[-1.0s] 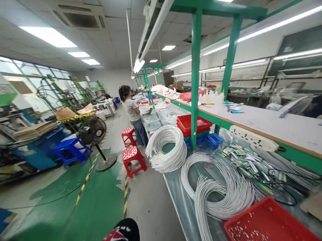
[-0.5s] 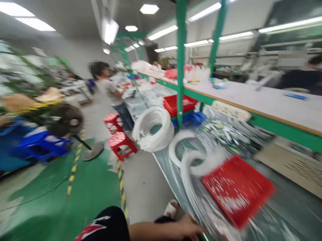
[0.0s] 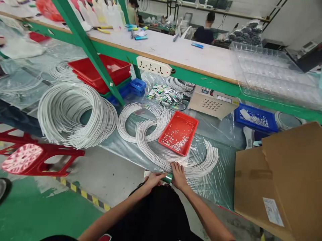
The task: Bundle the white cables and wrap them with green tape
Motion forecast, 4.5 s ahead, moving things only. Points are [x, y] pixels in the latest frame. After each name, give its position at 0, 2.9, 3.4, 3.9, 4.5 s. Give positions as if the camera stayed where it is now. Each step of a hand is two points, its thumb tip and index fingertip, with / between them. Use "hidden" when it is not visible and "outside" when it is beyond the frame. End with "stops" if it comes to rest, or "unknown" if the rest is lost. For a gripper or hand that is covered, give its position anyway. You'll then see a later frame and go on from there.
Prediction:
green tape roll: [168, 178] hidden [165, 179] [165, 177] [164, 172]
right hand: [173, 179]/[171, 163] [167, 168]/[168, 165] [167, 169]/[169, 165] [168, 169]/[170, 165] [170, 170]/[172, 165]

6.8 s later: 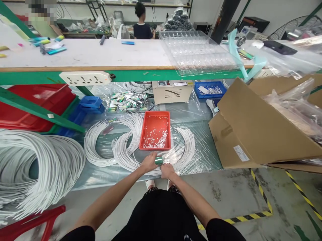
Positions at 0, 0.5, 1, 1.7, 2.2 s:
green tape roll: [158, 161] [159, 163] [159, 171] [157, 173] hidden
left hand: [156, 164]/[157, 157] [156, 169]/[157, 159] [155, 176]/[161, 166] [157, 174]/[159, 178] [157, 172]/[158, 174]

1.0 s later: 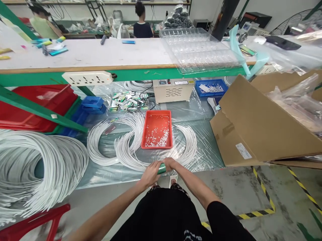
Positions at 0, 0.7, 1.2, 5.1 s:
left hand: [157, 174]/[163, 164] [159, 172]/[161, 176] [159, 170]/[160, 172] [159, 176]/[160, 166]

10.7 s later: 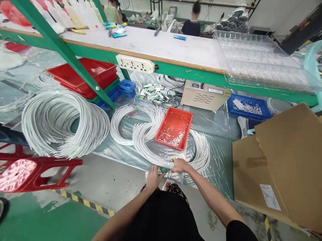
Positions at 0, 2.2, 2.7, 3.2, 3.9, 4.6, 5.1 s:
green tape roll: [163, 169] [168, 160] [169, 160] [166, 163] [164, 162] [149, 161] [134, 157]
left hand: [163, 173]/[162, 170] [166, 162]/[169, 158] [164, 163]/[168, 160] [164, 166]/[165, 162] [164, 167]/[164, 165] [158, 170]/[154, 167] [139, 156]/[133, 153]

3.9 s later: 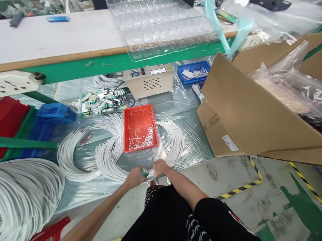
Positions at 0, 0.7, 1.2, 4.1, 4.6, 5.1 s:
green tape roll: [144, 173] [120, 190] [113, 187] [121, 189] stops
left hand: [145, 179]/[145, 177] [131, 194]/[128, 192] [114, 186]/[107, 187] unknown

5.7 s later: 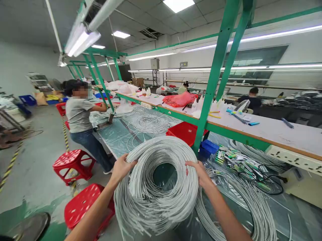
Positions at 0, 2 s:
bundle of white cables: [157, 191] [169, 150]
left hand: [136, 159]/[134, 157] [172, 237]/[186, 238]
right hand: [185, 162]/[187, 164] [180, 224]/[169, 236]

